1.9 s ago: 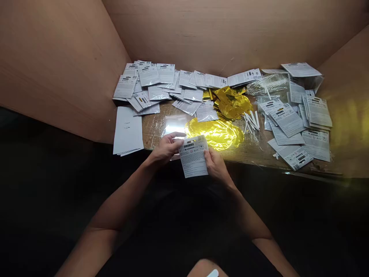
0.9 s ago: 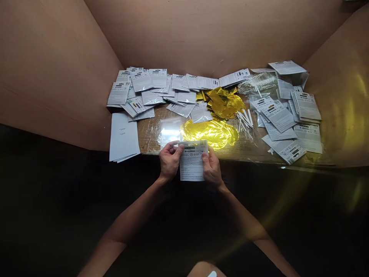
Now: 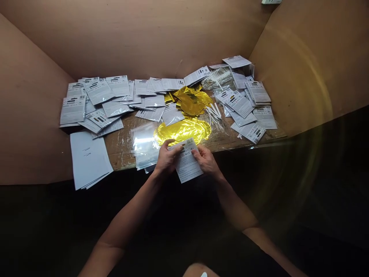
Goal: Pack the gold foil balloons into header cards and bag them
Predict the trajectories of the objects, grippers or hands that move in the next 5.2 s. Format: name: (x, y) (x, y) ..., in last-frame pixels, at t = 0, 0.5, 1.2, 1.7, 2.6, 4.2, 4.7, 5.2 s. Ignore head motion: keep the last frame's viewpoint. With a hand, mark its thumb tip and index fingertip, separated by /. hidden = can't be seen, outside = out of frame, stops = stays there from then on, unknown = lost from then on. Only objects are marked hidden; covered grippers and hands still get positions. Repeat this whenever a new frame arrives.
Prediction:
white printed header card: (187, 161) (186, 153) (190, 147) (189, 147) (191, 130) (155, 81) stops
clear plastic bag: (186, 157) (186, 153) (190, 148) (190, 148) (192, 131) (155, 81) stops
left hand: (184, 147)/(174, 141) (183, 142)/(179, 140) (193, 148)/(187, 144) (192, 162)/(194, 151) (189, 140)/(192, 139) (162, 152)/(165, 151) (181, 109)/(173, 104) unknown
right hand: (192, 150)/(193, 155) (197, 161)/(194, 167) (199, 156)/(197, 160) (196, 158)/(196, 165) (187, 149)/(187, 150) (186, 112)/(193, 109) (196, 74)/(202, 77) (197, 123)/(199, 122)

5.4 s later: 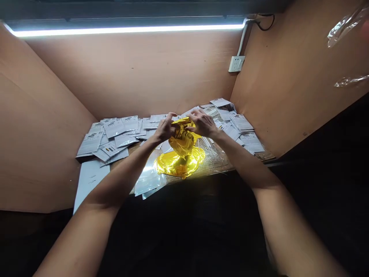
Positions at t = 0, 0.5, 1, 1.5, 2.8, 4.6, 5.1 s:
gold foil balloon: (183, 137) (180, 134) (184, 164) (186, 174) (188, 200) (148, 197) (145, 198)
white printed header card: hidden hidden (97, 183) (97, 183) (97, 183) (67, 190) (128, 185)
left hand: (176, 128)/(178, 118) (176, 152)/(181, 149) (179, 179)/(181, 180) (184, 192)/(187, 179) (178, 183)/(181, 183) (63, 198)/(58, 202) (125, 182)/(133, 182)
right hand: (186, 130)/(185, 121) (189, 149)/(184, 148) (197, 177)/(194, 178) (200, 173)/(198, 170) (185, 179)/(188, 181) (144, 188)/(149, 191) (144, 188)/(152, 188)

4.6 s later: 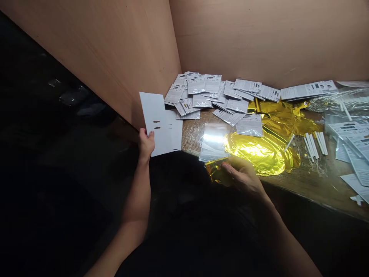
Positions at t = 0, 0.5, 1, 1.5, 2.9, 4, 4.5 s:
white printed header card: (156, 124) (202, 148) (244, 178) (250, 154) (257, 170) (239, 173) (248, 170)
clear plastic bag: hidden hidden (223, 138) (223, 138) (215, 141) (241, 157) (256, 163)
left hand: (156, 129)/(153, 130) (202, 144)/(206, 147) (246, 165)/(235, 162) (254, 148)/(244, 141) (209, 135)/(203, 130) (241, 159)/(233, 147) (253, 156)/(239, 148)
right hand: (222, 163)/(222, 166) (219, 161)/(224, 164) (256, 166)/(251, 166) (274, 144)/(269, 154) (270, 169)/(259, 168) (251, 169)/(249, 159) (262, 167)/(266, 158)

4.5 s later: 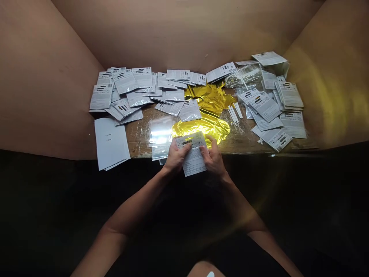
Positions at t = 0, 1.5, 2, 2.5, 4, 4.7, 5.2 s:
white printed header card: (193, 153) (207, 128) (209, 132) (206, 140) (194, 76) stops
clear plastic bag: (191, 146) (208, 129) (209, 133) (206, 141) (194, 76) stops
gold foil balloon: (212, 99) (212, 99) (212, 99) (212, 99) (203, 123) (196, 136) (196, 140)
left hand: (190, 141)/(182, 137) (206, 138)/(207, 140) (205, 141)/(206, 143) (205, 151)/(203, 151) (203, 105)/(204, 96) (192, 143)/(191, 138) (191, 146)/(189, 151)
right hand: (200, 147)/(204, 137) (209, 148)/(205, 149) (228, 144)/(224, 147) (216, 150)/(218, 153) (207, 99)/(206, 105) (200, 136)/(203, 136) (203, 149)/(204, 149)

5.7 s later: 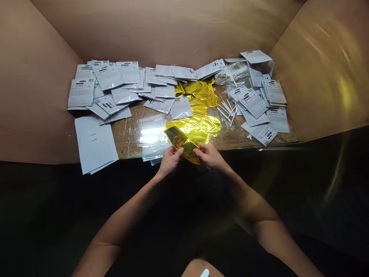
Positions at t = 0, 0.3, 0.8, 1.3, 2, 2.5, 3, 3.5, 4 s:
gold foil balloon: (184, 145) (197, 165) (188, 155) (179, 158) (164, 160) (177, 157) hidden hidden hidden
white printed header card: (96, 143) (96, 143) (96, 143) (96, 143) (84, 136) (164, 148) (185, 149) (181, 136) (180, 140)
white plastic straw: hidden hidden hidden hidden hidden hidden hidden (235, 113) (196, 142)
left hand: (188, 148)/(188, 148) (184, 148)/(187, 151) (186, 157)/(186, 150) (162, 156)/(168, 151) (84, 144)/(80, 147) (164, 146)/(164, 147) (179, 135)/(177, 136) (182, 130)/(177, 126) (178, 133)/(175, 130)
right hand: (194, 147)/(195, 149) (195, 145)/(198, 147) (191, 153)/(191, 149) (178, 163)/(182, 168) (161, 152)/(163, 154) (178, 151)/(184, 155) (191, 143)/(191, 146) (229, 119)/(228, 123) (193, 142)/(199, 148)

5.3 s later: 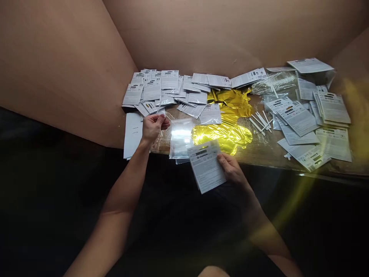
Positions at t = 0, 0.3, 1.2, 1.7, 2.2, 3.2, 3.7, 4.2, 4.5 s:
white printed header card: (207, 166) (200, 163) (211, 162) (208, 164) (213, 164) (220, 155) (231, 150) (231, 146) (234, 135)
clear plastic bag: (172, 127) (185, 134) (205, 149) (209, 151) (213, 156) (220, 155) (232, 151) (233, 148) (235, 138)
left hand: (168, 113)/(167, 121) (190, 128)/(193, 133) (204, 148)/(200, 144) (203, 150)/(198, 147) (209, 146)/(206, 144) (216, 143)/(214, 142) (231, 153)/(226, 149) (230, 164)/(233, 152) (231, 149)/(232, 146)
right hand: (216, 154)/(211, 161) (207, 151)/(206, 160) (221, 155)/(217, 151) (221, 157)/(218, 151) (226, 157)/(221, 152) (227, 164)/(218, 177) (234, 161)/(227, 173) (233, 162)/(228, 170) (235, 157)/(231, 162)

